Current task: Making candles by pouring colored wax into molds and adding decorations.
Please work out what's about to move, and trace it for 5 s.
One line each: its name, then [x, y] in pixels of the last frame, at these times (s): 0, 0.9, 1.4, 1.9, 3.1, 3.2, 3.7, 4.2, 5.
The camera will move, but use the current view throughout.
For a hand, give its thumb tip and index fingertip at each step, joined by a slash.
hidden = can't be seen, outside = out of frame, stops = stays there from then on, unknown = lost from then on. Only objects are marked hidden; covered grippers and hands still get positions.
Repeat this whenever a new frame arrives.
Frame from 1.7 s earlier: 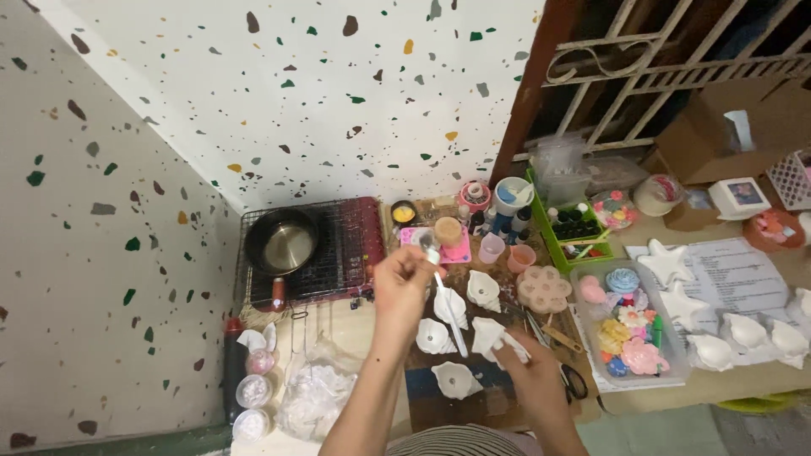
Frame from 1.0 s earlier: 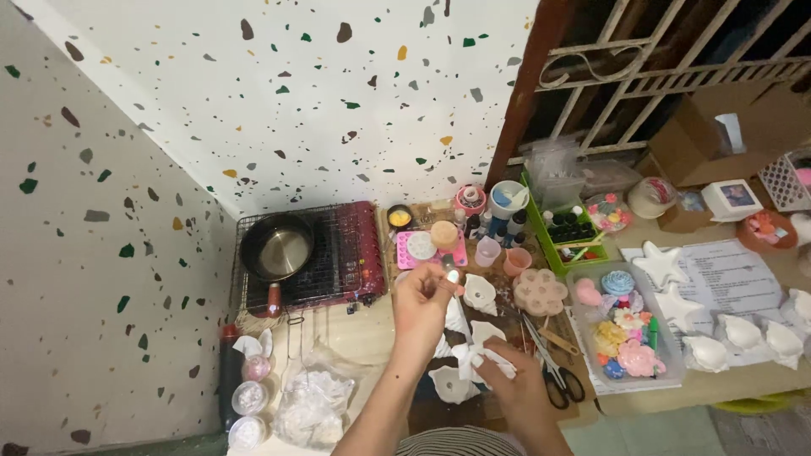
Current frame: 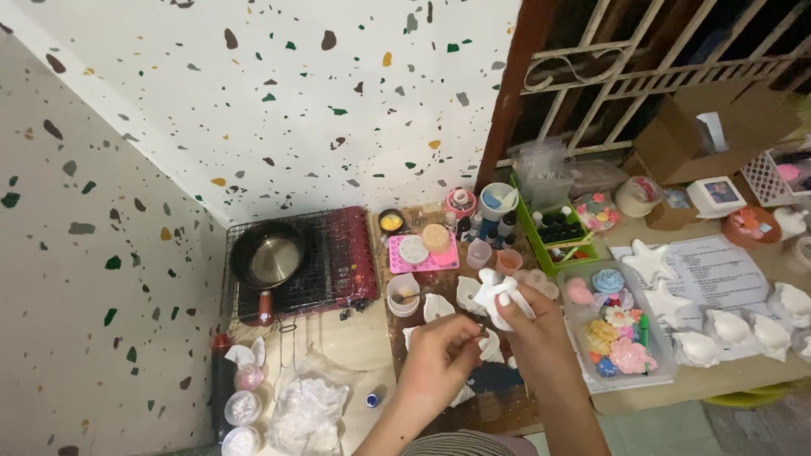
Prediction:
thin metal spatula spoon: [425, 313] [374, 321] [356, 337] [499, 341] [452, 324] [448, 318] [447, 299] [441, 272] [438, 255]
crumpled white tissue: [503, 299] [453, 313] [400, 331] [356, 345] stops
small blue pigment bottle: [373, 399] [373, 399] [373, 399] [373, 399] [389, 324] [389, 321] [394, 304] [387, 283] [383, 266]
left hand: [474, 346]/[477, 339] [381, 335]/[379, 328] [356, 342]/[359, 337] [368, 395]/[370, 390] [392, 338]/[377, 317] [391, 333]/[378, 311] [396, 322]/[390, 293] [386, 300]/[382, 272] [382, 279]/[378, 256]
right hand: [509, 301]/[502, 285] [441, 331]/[441, 322] [378, 355]/[378, 334] [491, 343]/[484, 328] [494, 323]/[483, 319] [485, 321]/[476, 318] [467, 294]/[459, 295] [467, 259]/[456, 265] [458, 243]/[449, 248]

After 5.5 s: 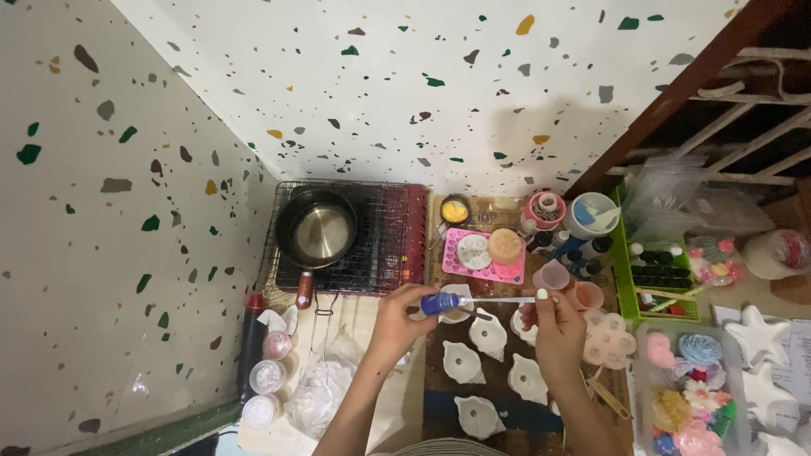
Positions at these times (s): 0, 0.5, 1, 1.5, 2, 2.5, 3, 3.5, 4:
thin metal spatula spoon: [509, 300] [504, 299] [481, 310] [476, 317] [477, 307] [495, 290] [418, 351] [429, 388] [500, 420]
small blue pigment bottle: [440, 303] [411, 313] [404, 345] [402, 349] [402, 343] [412, 349] [447, 375] [465, 413] outside
small white bottle cap: [555, 408] [555, 408] [555, 408] [555, 408] [555, 408] [555, 408] [555, 408] [553, 409] outside
left hand: [435, 317]/[437, 291] [412, 328]/[410, 303] [404, 358]/[401, 337] [403, 361]/[399, 342] [405, 358]/[400, 339] [413, 364]/[408, 341] [443, 401]/[444, 373] [462, 438]/[457, 399] outside/[525, 447]
right hand: [543, 294]/[525, 296] [532, 292]/[521, 295] [479, 308]/[475, 299] [479, 326]/[472, 312] [478, 324]/[469, 313] [523, 301]/[518, 300] [455, 400]/[450, 388] [550, 413]/[563, 392] outside

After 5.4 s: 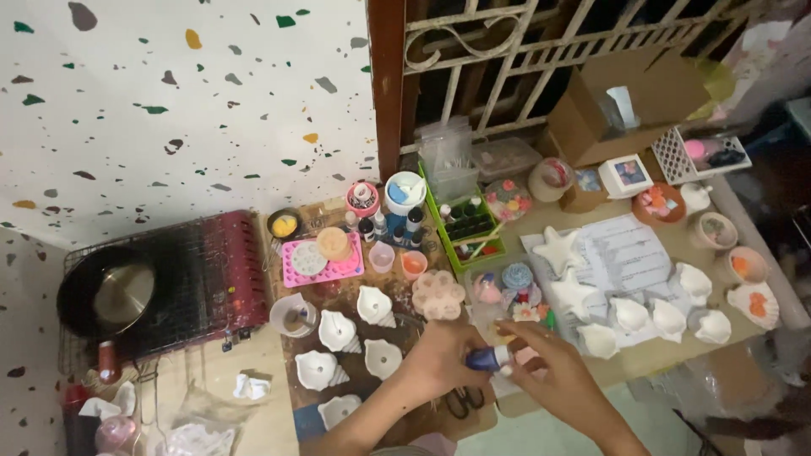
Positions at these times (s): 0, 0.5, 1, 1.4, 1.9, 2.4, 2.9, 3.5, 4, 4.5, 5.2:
thin metal spatula spoon: hidden hidden [327, 299] [317, 315] [329, 316] [335, 291] [358, 363] [318, 379] [281, 404] [241, 377] [138, 423]
small blue pigment bottle: [484, 360] [480, 226] [469, 200] hidden hidden hidden hidden hidden hidden hidden hidden
small white bottle cap: [502, 356] [493, 219] [470, 189] hidden hidden hidden hidden hidden hidden hidden hidden
small white pigment bottle: hidden hidden hidden hidden [460, 197] [376, 298] [386, 377] [335, 384] [279, 424] [194, 455] outside
black bottle cap: hidden hidden hidden hidden [474, 192] [401, 286] [412, 371] [388, 417] outside outside outside
left hand: [487, 389]/[486, 362] [453, 287]/[446, 255] [355, 321]/[353, 305] [342, 335]/[341, 318] [351, 335]/[357, 325] [376, 320]/[366, 288] [370, 382]/[385, 378] [330, 407]/[352, 382] [241, 423]/[289, 423] outside/[229, 435] outside
right hand: [505, 367]/[509, 356] [492, 233]/[490, 227] [469, 196]/[478, 191] [454, 209]/[456, 203] [474, 197]/[483, 193] [410, 300]/[403, 274] [420, 391]/[415, 348] [383, 445]/[377, 418] [321, 427]/[306, 405] [258, 382]/[245, 364] [149, 435]/[138, 421]

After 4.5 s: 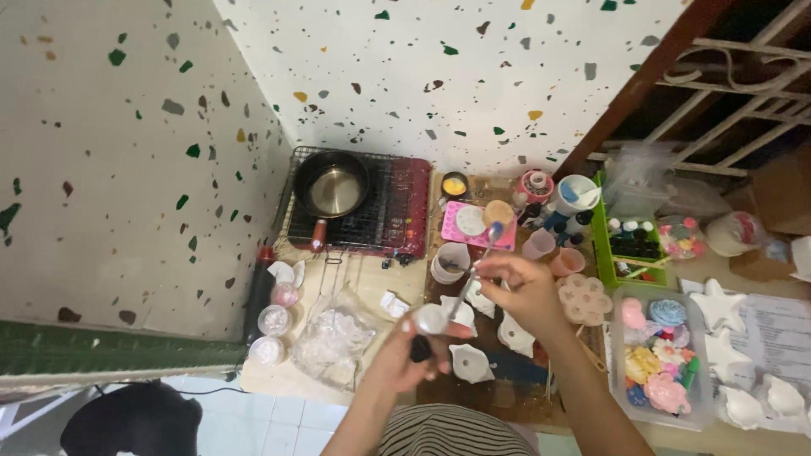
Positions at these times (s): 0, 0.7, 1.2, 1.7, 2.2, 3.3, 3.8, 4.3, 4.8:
thin metal spatula spoon: [470, 279] [406, 276] [485, 264] [477, 295] [468, 290] [496, 250] [498, 242] [478, 259] hidden
small white pigment bottle: [431, 319] [364, 318] [379, 300] [408, 291] [411, 291] [412, 261] [412, 259] [414, 259] [425, 251]
black bottle cap: [419, 348] [355, 343] [361, 330] hidden hidden hidden [392, 282] [396, 282] [418, 280]
left hand: [403, 321]/[449, 319] [332, 325]/[376, 310] [355, 306]/[384, 290] [393, 295]/[410, 284] [393, 293]/[414, 287] [398, 262]/[410, 265] [396, 255]/[410, 261] [399, 257]/[415, 263] [404, 250]/[439, 247]
right hand: [483, 288]/[478, 269] [409, 289]/[408, 275] [477, 272]/[469, 261] [468, 292]/[457, 286] [460, 291]/[448, 290] [502, 247]/[489, 247] [509, 238]/[497, 238] [476, 253]/[473, 251] [478, 263]/[482, 242]

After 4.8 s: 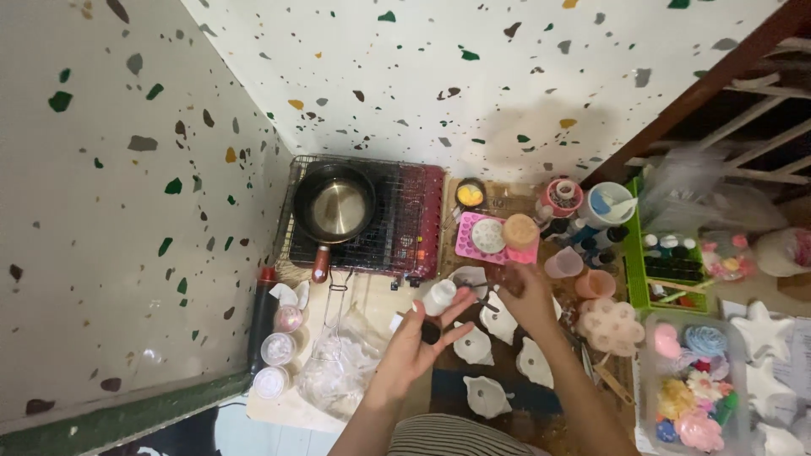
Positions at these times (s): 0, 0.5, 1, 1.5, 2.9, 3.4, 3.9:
crumpled white tissue: [397, 323] [397, 323] [397, 323] [397, 323] [386, 332] [387, 335] [439, 373]
small white pigment bottle: [438, 298] [439, 333] [403, 387] [407, 382] hidden hidden hidden
black bottle cap: [430, 332] [458, 372] [426, 398] [433, 388] [670, 242] hidden hidden
left hand: [414, 299]/[453, 289] [404, 343]/[465, 318] [391, 377]/[417, 367] [399, 377]/[412, 365] [403, 336]/[378, 317] [400, 333]/[394, 318] [435, 359]/[436, 351]
right hand: [497, 295]/[501, 270] [456, 392]/[457, 358] [442, 410]/[424, 388] [448, 422]/[432, 375] [668, 244]/[677, 233] [727, 314]/[737, 307] [486, 397]/[485, 360]

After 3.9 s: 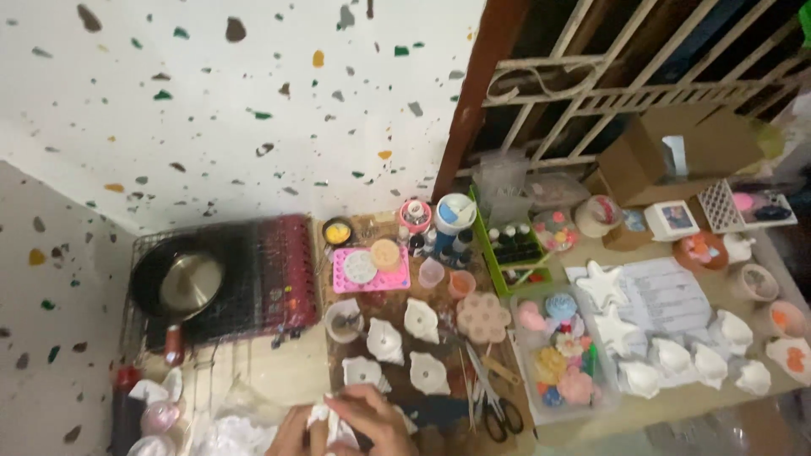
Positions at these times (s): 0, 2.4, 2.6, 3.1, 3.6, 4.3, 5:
crumpled white tissue: [329, 423] [281, 397] [281, 397] [281, 397] [281, 397] [281, 397] [256, 397]
slim black dye bottle: hidden [525, 276] [516, 282] [411, 341] [365, 340] [303, 382] [327, 384]
left hand: [316, 410]/[317, 402] [271, 407]/[282, 394] [292, 396]/[287, 392] [277, 392]/[310, 362] [251, 407]/[272, 412] [292, 439]/[260, 392] [275, 395]/[271, 390]
right hand: [348, 434]/[337, 398] [561, 258]/[559, 258] [545, 272]/[541, 270] [437, 313]/[431, 309] [383, 317]/[389, 325] [332, 348]/[336, 361] [347, 365]/[353, 380]

